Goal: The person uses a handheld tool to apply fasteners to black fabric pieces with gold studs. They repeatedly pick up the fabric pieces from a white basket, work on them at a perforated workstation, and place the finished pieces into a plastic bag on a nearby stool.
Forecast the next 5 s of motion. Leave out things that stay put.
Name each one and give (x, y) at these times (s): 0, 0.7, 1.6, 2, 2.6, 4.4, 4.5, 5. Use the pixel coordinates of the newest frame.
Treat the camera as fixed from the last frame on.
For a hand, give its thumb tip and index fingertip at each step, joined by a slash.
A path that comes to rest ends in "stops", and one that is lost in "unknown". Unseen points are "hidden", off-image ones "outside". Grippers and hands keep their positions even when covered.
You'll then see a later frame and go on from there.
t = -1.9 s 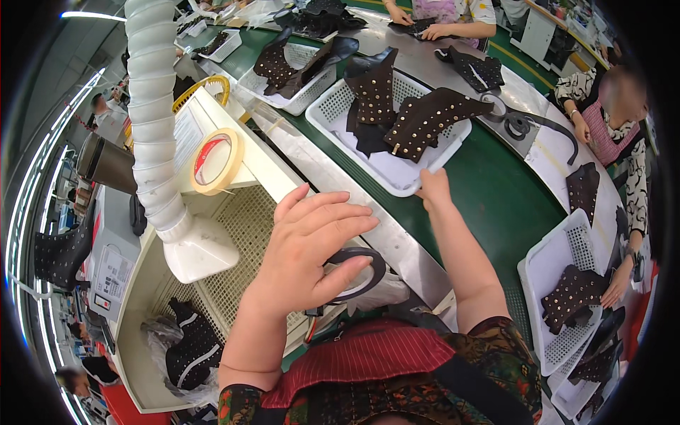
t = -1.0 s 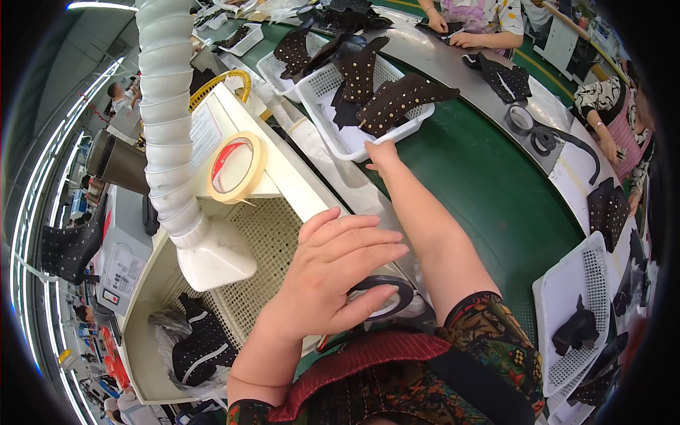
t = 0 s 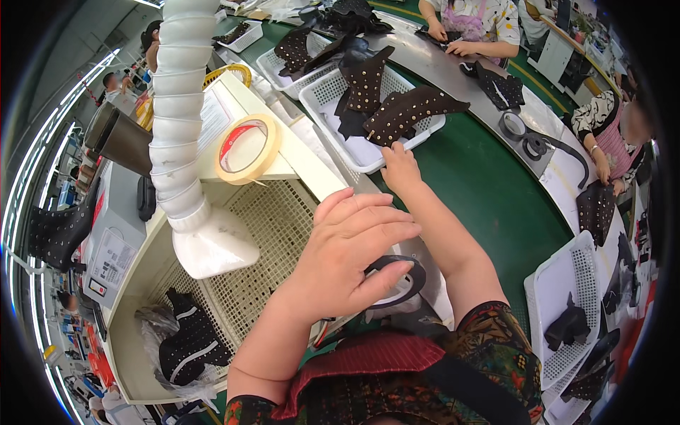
white plastic basket with studded boot uppers: (370, 115) (395, 133) stops
white plastic basket with black fabric scraps: (564, 308) (564, 308) (563, 312) (553, 303) (552, 288) stops
brown studded boot upper with black lining: hidden hidden hidden hidden hidden hidden (515, 415) outside
left hand: (397, 266)/(411, 231) (380, 256)/(381, 221) (357, 206)/(368, 197) (360, 199)/(378, 169) (380, 356)/(372, 358) (543, 399)/(546, 391) (544, 394)/(548, 386) outside/(435, 418)
right hand: (387, 167)/(386, 154) (412, 237)/(411, 217) (518, 294)/(523, 296) (511, 292)/(512, 291) (508, 398)/(511, 393) outside outside outside

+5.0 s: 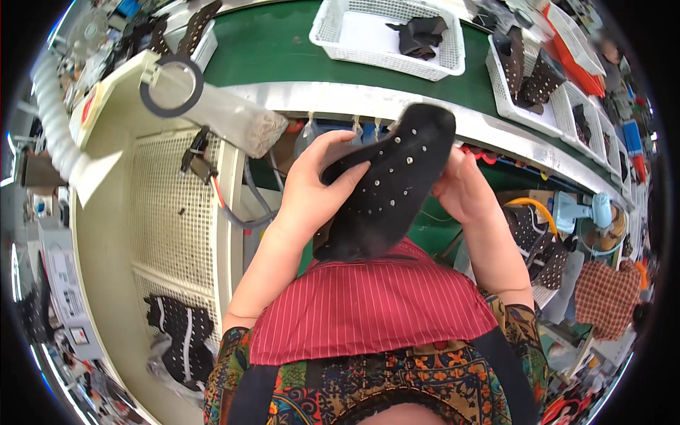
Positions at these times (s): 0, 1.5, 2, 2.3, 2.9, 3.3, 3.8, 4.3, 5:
brown studded boot upper with black lining: (385, 186) (161, 258) (169, 249) (171, 247) (171, 248) (167, 249) (166, 249) (167, 258) (165, 256)
black handheld spray gun: (197, 155) (197, 155) (209, 145) (195, 145) (154, 207) (147, 199) (136, 218) (166, 208) (168, 225)
left hand: (361, 171)/(353, 140) (153, 258)/(154, 261) (144, 246)/(148, 243) (146, 251)/(149, 254) (145, 248)/(150, 247) (143, 247)/(148, 244) (143, 249)/(146, 250) (153, 270)/(160, 267) (148, 260)/(152, 256)
right hand: (451, 162)/(411, 138) (158, 206)/(158, 192) (217, 162)/(225, 143) (199, 163)/(208, 151) (163, 223)/(159, 207) (157, 217)/(151, 199) (148, 232)/(143, 216) (178, 224)/(175, 211) (178, 233)/(171, 223)

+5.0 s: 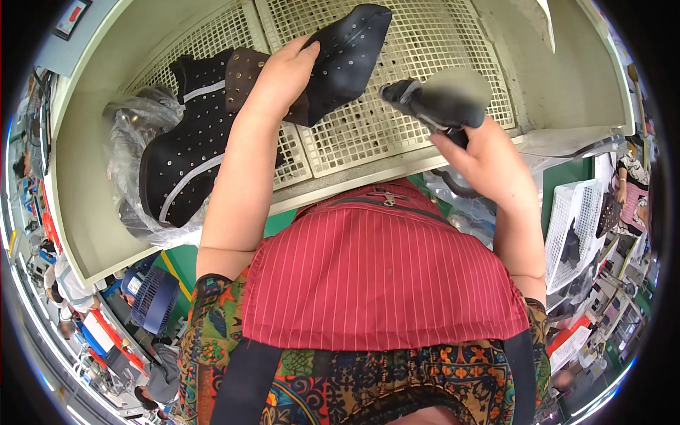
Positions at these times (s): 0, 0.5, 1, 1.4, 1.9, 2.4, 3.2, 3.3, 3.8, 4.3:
brown studded boot upper with black lining: (331, 69) (313, 80) (309, 85) (313, 89) (322, 81) (329, 67) (389, 63) (372, 56) (295, 99) (302, 102)
black handheld spray gun: (433, 105) (438, 116) (377, 114) (393, 119) (417, 115) (465, 81) (475, 133) stops
left hand: (313, 42)/(310, 39) (273, 95)/(280, 81) (272, 103)/(275, 87) (274, 101)/(276, 87) (288, 85)/(291, 70) (277, 54)/(278, 41) (272, 103)/(296, 95) (297, 117)/(331, 115) (225, 75)/(248, 47) (230, 78)/(242, 73)
right hand: (438, 139)/(441, 114) (434, 155)/(430, 125) (388, 153)/(385, 125) (403, 156)/(393, 124) (419, 151)/(419, 122) (462, 97)/(460, 96) (427, 9)/(420, 4) (403, 1)/outside (379, 73)/(394, 55) (332, 27)/(317, 12)

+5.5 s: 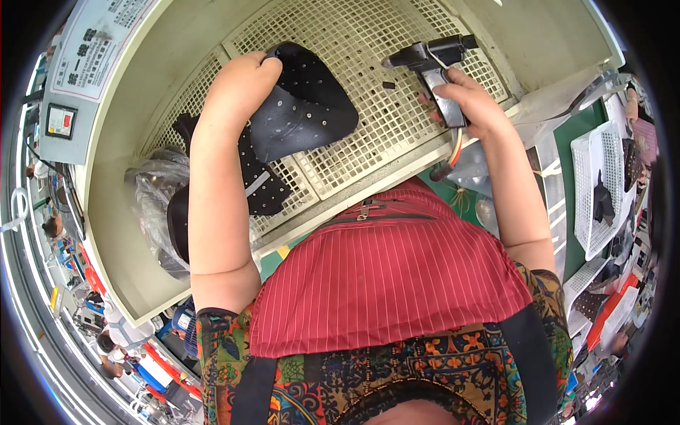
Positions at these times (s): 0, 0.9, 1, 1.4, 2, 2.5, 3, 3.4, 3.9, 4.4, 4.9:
brown studded boot upper with black lining: (303, 104) (293, 123) (295, 125) (304, 135) (304, 137) (298, 141) (358, 101) (595, 247) (593, 352) (585, 373) (570, 374)
black handheld spray gun: (432, 61) (369, 119) (381, 126) (386, 117) (416, 121) (421, 105) (451, 72) stops
left hand: (269, 63)/(267, 74) (287, 61)/(282, 64) (283, 71)/(278, 75) (264, 120)/(267, 114) (257, 131)/(277, 133) (252, 137)/(263, 129) (230, 84)/(262, 64) (552, 163)/(561, 167) (580, 296)/(587, 283) (549, 300)/(551, 295) (550, 246)/(558, 240)
right hand: (435, 85)/(427, 77) (408, 133)/(411, 103) (416, 143)/(418, 113) (408, 139)/(409, 110) (434, 149)/(431, 123) (435, 137)/(428, 115) (462, 145)/(456, 121) (469, 278)/(477, 238) (575, 305)/(580, 295) (567, 381)/(570, 378) (573, 395)/(571, 397)

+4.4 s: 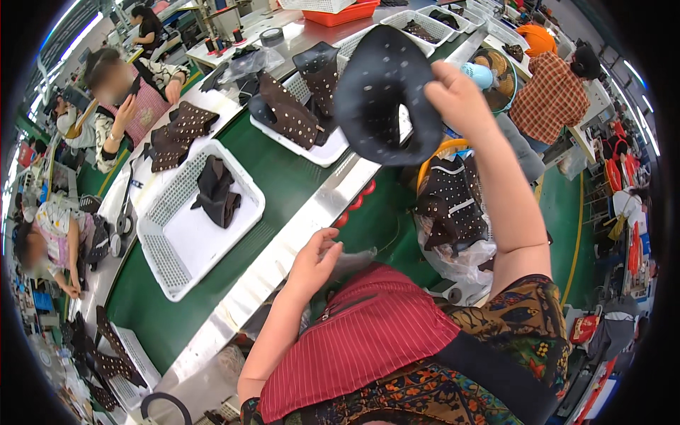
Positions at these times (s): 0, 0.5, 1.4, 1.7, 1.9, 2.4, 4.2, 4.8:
brown studded boot upper with black lining: (388, 96) (417, 38) (370, 32) (367, 23) (367, 23) (367, 23) hidden hidden
brown studded boot upper with black lining: (380, 67) (380, 67) (380, 67) (380, 67) (382, 65) (394, 38) outside outside
left hand: (338, 246)/(335, 232) (298, 230)/(287, 216) (301, 245)/(284, 237) (301, 242)/(284, 231) (300, 240)/(284, 229) (301, 226)/(289, 209) outside outside
right hand: (429, 86)/(421, 77) outside (376, 20)/(376, 23) (350, 54)/(349, 61) (348, 54)/(355, 62) outside/(429, 25) outside outside

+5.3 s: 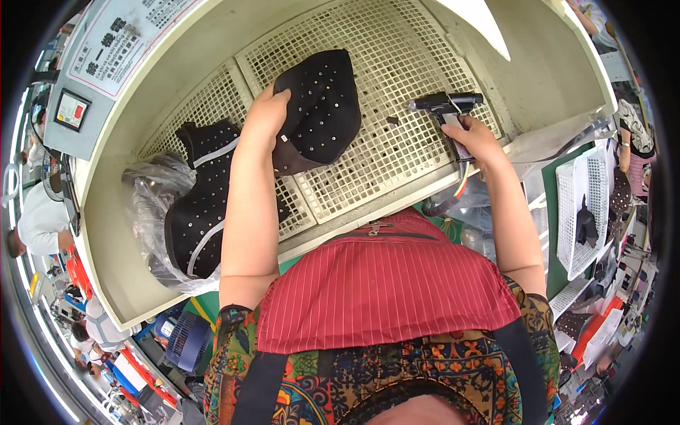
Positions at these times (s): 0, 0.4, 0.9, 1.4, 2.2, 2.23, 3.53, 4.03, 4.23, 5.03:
brown studded boot upper with black lining: (317, 112) (311, 112) (314, 112) (317, 111) (326, 123) (326, 124) (306, 151) (315, 146) (320, 142) (373, 176)
black handheld spray gun: (446, 107) (395, 72) (387, 57) (391, 72) (412, 121) (412, 129) (384, 162) (406, 144) (423, 143) hidden
left hand: (289, 90)/(290, 83) (279, 91)/(282, 86) (287, 88)/(277, 83) (291, 89)/(282, 82) (300, 115)/(302, 112) (299, 114)/(302, 112) (282, 179)/(278, 158) (290, 175)/(287, 158) (295, 163)/(290, 142) (352, 108)/(356, 89)
right hand: (446, 126)/(448, 124) (397, 106)/(402, 92) (393, 92)/(406, 79) (398, 109)/(403, 76) (418, 152)/(417, 124) (416, 157)/(414, 128) (395, 188)/(391, 163) (414, 173)/(413, 148) (427, 171)/(426, 146) (401, 103)/(390, 71)

